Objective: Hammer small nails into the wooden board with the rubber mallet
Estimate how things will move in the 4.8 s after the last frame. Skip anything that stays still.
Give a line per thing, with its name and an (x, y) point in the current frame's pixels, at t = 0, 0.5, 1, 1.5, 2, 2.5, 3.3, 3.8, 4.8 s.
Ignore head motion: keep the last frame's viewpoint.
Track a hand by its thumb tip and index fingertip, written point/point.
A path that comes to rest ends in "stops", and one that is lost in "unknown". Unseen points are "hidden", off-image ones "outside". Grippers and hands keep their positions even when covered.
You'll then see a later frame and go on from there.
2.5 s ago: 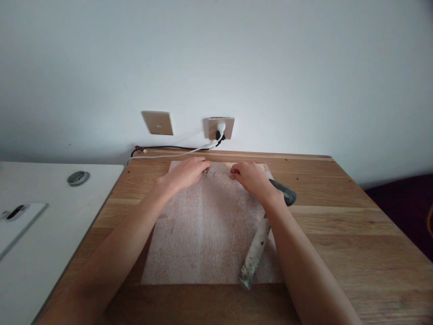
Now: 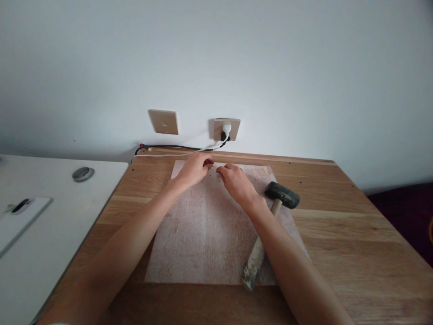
bunch of small nails: (213, 168) (212, 167) (222, 174) (222, 172) (212, 163) (199, 162) hidden hidden hidden
left hand: (210, 166)/(214, 168) (218, 161)/(217, 164) (227, 162)/(229, 163) (227, 161)/(227, 162) (214, 152)/(212, 154) (205, 143)/(199, 152) (223, 196)/(219, 203) (216, 202)/(221, 209) (217, 201)/(224, 210)
right hand: (224, 173)/(216, 175) (231, 161)/(223, 160) (234, 169)/(221, 170) (232, 165)/(221, 162) (246, 151)/(238, 147) (248, 150)/(241, 148) (248, 151)/(241, 150) (246, 152)/(239, 152) (243, 154)/(236, 154)

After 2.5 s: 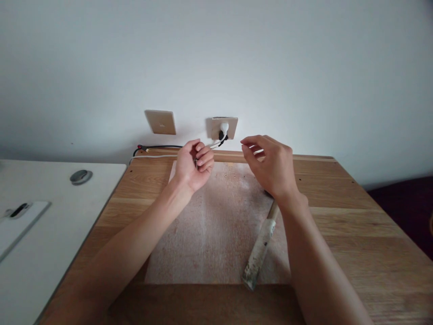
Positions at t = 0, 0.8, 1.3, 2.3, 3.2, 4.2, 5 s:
bunch of small nails: (197, 162) hidden hidden hidden (225, 199) (225, 201) (224, 203)
left hand: (202, 143)/(196, 152) (222, 195)/(218, 202) (216, 201)/(220, 208) (217, 201)/(224, 209) (216, 198)/(226, 205) (218, 197)/(225, 202) (219, 195)/(226, 201)
right hand: (246, 148)/(238, 147) (245, 150)/(238, 149) (243, 151)/(237, 151) (240, 153)/(234, 152) stops

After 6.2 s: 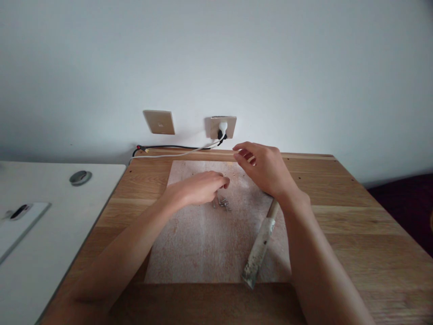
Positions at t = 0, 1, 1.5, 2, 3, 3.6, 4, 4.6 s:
pale square wooden board: (221, 211) (221, 211) (221, 211) (214, 217) (149, 216) (204, 212) (233, 218) (238, 217)
left hand: (212, 189)/(223, 192) (168, 269)/(180, 251) (157, 250)/(161, 229) (145, 247)/(152, 232) (64, 232)/(71, 229) (141, 246)/(143, 229) (177, 262)/(180, 238) (186, 253)/(189, 232)
right hand: (238, 155)/(231, 153) (261, 215)/(261, 214) (283, 233)/(286, 220) (287, 236)/(287, 225) (207, 249)/(208, 235) (267, 234)/(267, 221) (303, 244)/(304, 231) (310, 249)/(310, 234)

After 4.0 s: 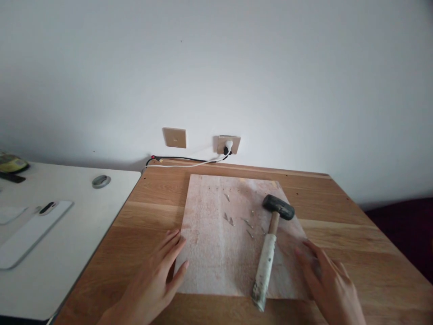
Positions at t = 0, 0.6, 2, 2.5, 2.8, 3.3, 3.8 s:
rubber mallet with white handle: (271, 237) (271, 237) (263, 226) (210, 207) (207, 205) (189, 209) (168, 197)
small nail: hidden hidden hidden hidden hidden (237, 205) (217, 186)
left hand: (185, 263)/(188, 240) (193, 254)/(196, 236) (281, 265)/(270, 250) (204, 224)/(207, 226) (200, 225)/(197, 228) (179, 227)/(177, 233) (161, 212)/(157, 230)
right hand: (300, 255)/(302, 244) (306, 260)/(307, 246) (257, 236)/(256, 235) (261, 233)/(255, 232) (241, 214)/(238, 215) (241, 204)/(239, 207) (220, 186)/(216, 188)

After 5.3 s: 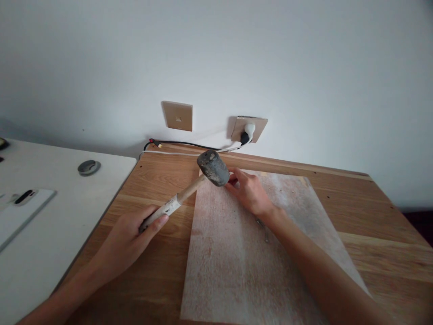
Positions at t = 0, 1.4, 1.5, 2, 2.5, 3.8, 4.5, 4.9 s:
rubber mallet with white handle: (182, 196) (193, 190) (193, 191) (192, 193) (198, 189) (205, 189) (199, 191) (196, 189)
small nail: hidden (243, 182) (237, 179) (233, 183) hidden (243, 184) hidden hidden
left hand: (167, 215)/(158, 229) (178, 209)/(169, 219) (177, 210)/(166, 223) (177, 211)/(166, 225) (181, 208)/(171, 219) (189, 206)/(180, 212) (183, 210)/(176, 215) (182, 207)/(174, 215)
right hand: (227, 184)/(223, 175) (248, 183)/(241, 181) (241, 181)/(236, 180) (236, 184)/(233, 186) (234, 183)/(231, 177) (271, 221)/(265, 224) (264, 219)/(260, 227) (254, 185)/(249, 185)

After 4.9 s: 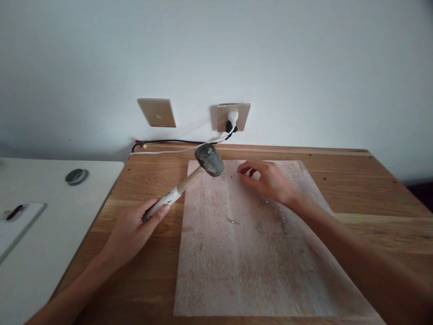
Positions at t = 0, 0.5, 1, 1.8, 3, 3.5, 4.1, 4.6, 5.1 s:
rubber mallet with white handle: (183, 186) (182, 187) (184, 188) (205, 180) (187, 185) (184, 185) (186, 186) (207, 177) (218, 178)
small nail: (239, 174) (229, 174) (230, 175) hidden (231, 177) (231, 177) (231, 177) hidden hidden
left hand: (167, 206)/(163, 214) (167, 207)/(164, 215) (169, 208)/(163, 219) (187, 198)/(180, 205) (171, 204)/(168, 207) (168, 204)/(164, 208) (170, 205)/(167, 208) (189, 195)/(182, 203) (199, 195)/(193, 197)
right hand: (243, 175)/(238, 176) (235, 174)/(229, 176) (236, 175)/(229, 176) (262, 184)/(257, 180) (246, 174)/(239, 178) (246, 174)/(240, 177) (245, 175)/(239, 177) (241, 176)/(242, 170) (277, 201)/(275, 204)

